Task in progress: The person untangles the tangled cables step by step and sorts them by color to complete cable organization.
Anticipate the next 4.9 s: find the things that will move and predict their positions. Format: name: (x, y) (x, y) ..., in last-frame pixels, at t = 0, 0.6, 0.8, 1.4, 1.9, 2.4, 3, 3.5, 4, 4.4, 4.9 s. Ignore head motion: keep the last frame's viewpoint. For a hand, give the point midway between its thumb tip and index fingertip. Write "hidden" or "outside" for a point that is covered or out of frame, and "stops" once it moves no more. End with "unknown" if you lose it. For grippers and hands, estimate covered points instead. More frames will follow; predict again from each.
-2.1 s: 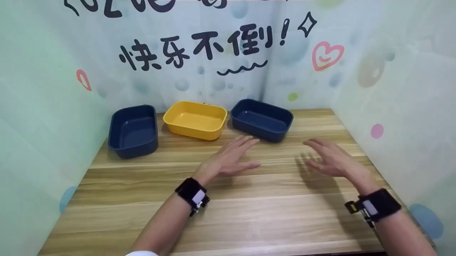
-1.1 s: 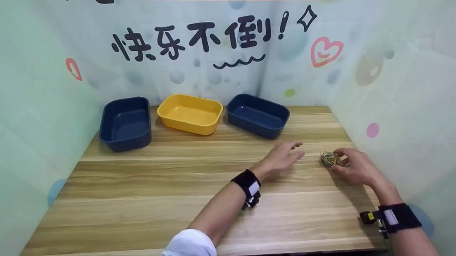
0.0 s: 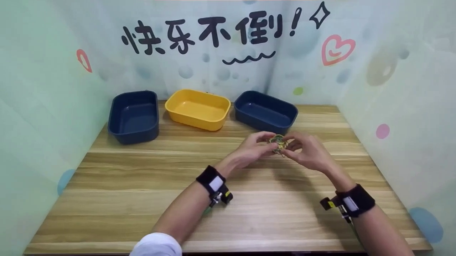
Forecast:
tangled bundle of colored cables: (278, 144) (233, 133) (226, 128) (220, 124) (220, 126) (218, 127) (218, 130) (209, 125) (205, 128) (204, 133) (200, 130)
thin green cable: hidden hidden hidden hidden hidden (233, 118) (235, 119) (239, 128) (245, 121) (251, 121) (255, 118)
left hand: (276, 136) (233, 126) (227, 120) (222, 115) (222, 117) (221, 119) (223, 122) (214, 117) (211, 122) (212, 130) (207, 125)
right hand: (281, 142) (237, 133) (234, 126) (232, 123) (233, 123) (239, 116) (240, 115) (239, 123) (250, 119) (257, 117) (265, 114)

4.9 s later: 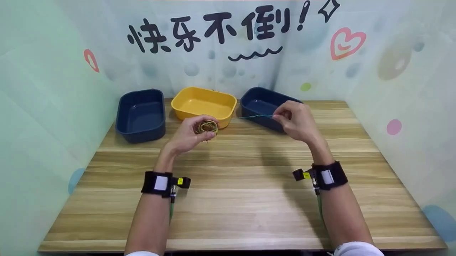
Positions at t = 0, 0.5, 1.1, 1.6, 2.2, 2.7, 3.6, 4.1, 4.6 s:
tangled bundle of colored cables: (207, 128) (194, 116) (177, 108) (184, 110) (206, 114) (225, 104) (221, 111) (211, 106) (208, 106)
thin green cable: (262, 116) (273, 100) (231, 84) (211, 103) hidden hidden hidden hidden hidden
left hand: (214, 124) (201, 108) (182, 97) (190, 99) (210, 103) (229, 92) (229, 102) (219, 96) (214, 95)
right hand: (273, 111) (279, 103) (238, 94) (221, 99) (227, 108) (237, 105) (248, 99) (254, 98) (253, 106)

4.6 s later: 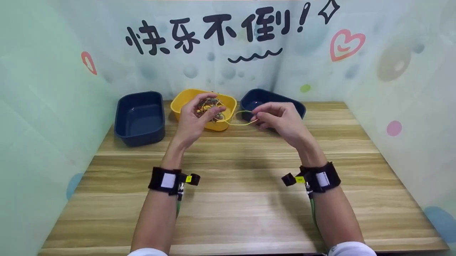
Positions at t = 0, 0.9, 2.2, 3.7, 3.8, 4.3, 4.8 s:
tangled bundle of colored cables: (209, 109) (205, 115) (181, 105) (212, 119) (214, 119) (223, 119) (229, 122)
thin yellow cable: (242, 116) (244, 112) (232, 121) (267, 116) (266, 117) (251, 105) (251, 105)
left hand: (215, 98) (215, 109) (191, 93) (210, 100) (211, 100) (219, 100) (229, 104)
right hand: (254, 109) (256, 104) (259, 129) (281, 106) (278, 106) (241, 114) (233, 121)

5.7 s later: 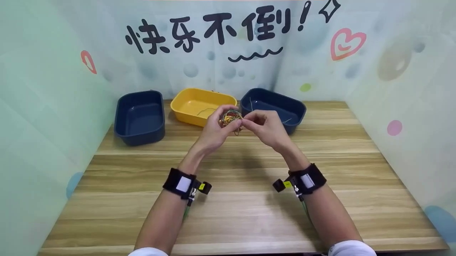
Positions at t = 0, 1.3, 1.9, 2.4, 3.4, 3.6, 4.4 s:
tangled bundle of colored cables: (230, 120) (222, 121) (223, 121) (218, 114) (204, 110) (200, 111) (192, 110)
thin yellow cable: hidden (242, 114) (243, 114) (248, 102) (244, 102) (247, 109) (276, 92)
left hand: (237, 109) (233, 113) (232, 114) (226, 104) (215, 101) (212, 102) (203, 101)
right hand: (241, 117) (249, 109) (250, 110) (241, 116) (257, 108) (261, 111) (287, 98)

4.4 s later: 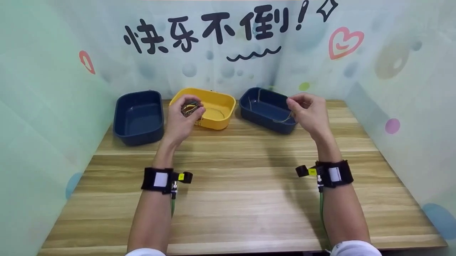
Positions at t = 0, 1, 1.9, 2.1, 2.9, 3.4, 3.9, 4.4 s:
tangled bundle of colored cables: (191, 110) (210, 118) (227, 120) (229, 121) (220, 115) (217, 117) (215, 117) (209, 113)
thin yellow cable: (274, 91) (266, 103) stops
left hand: (202, 100) (211, 98) (227, 98) (231, 100) (229, 105) (225, 105) (224, 105) (220, 104)
right hand: (286, 97) (278, 107) (231, 118) (232, 117) (250, 102) (265, 92) (262, 95) (260, 102)

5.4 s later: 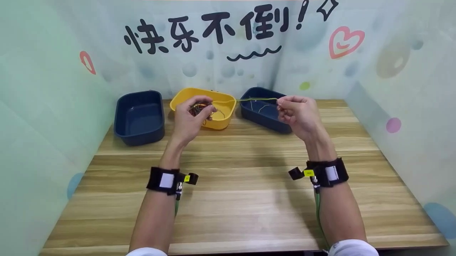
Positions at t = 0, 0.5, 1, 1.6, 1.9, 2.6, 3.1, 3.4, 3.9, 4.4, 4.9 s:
tangled bundle of colored cables: (199, 111) (194, 111) (195, 112) (199, 112) (200, 112) (211, 116) (217, 118) (221, 120) stops
thin yellow cable: (255, 100) (263, 98) (264, 88) (274, 99) (275, 107) (272, 113) (281, 115) stops
left hand: (210, 99) (205, 99) (205, 99) (210, 101) (211, 101) (213, 97) (217, 98) (220, 99) (222, 98) (230, 106) (231, 109)
right hand: (277, 97) (289, 90) (300, 82) (294, 89) (287, 97) (283, 103) (239, 113) (228, 119) (228, 121) (235, 117) (238, 115)

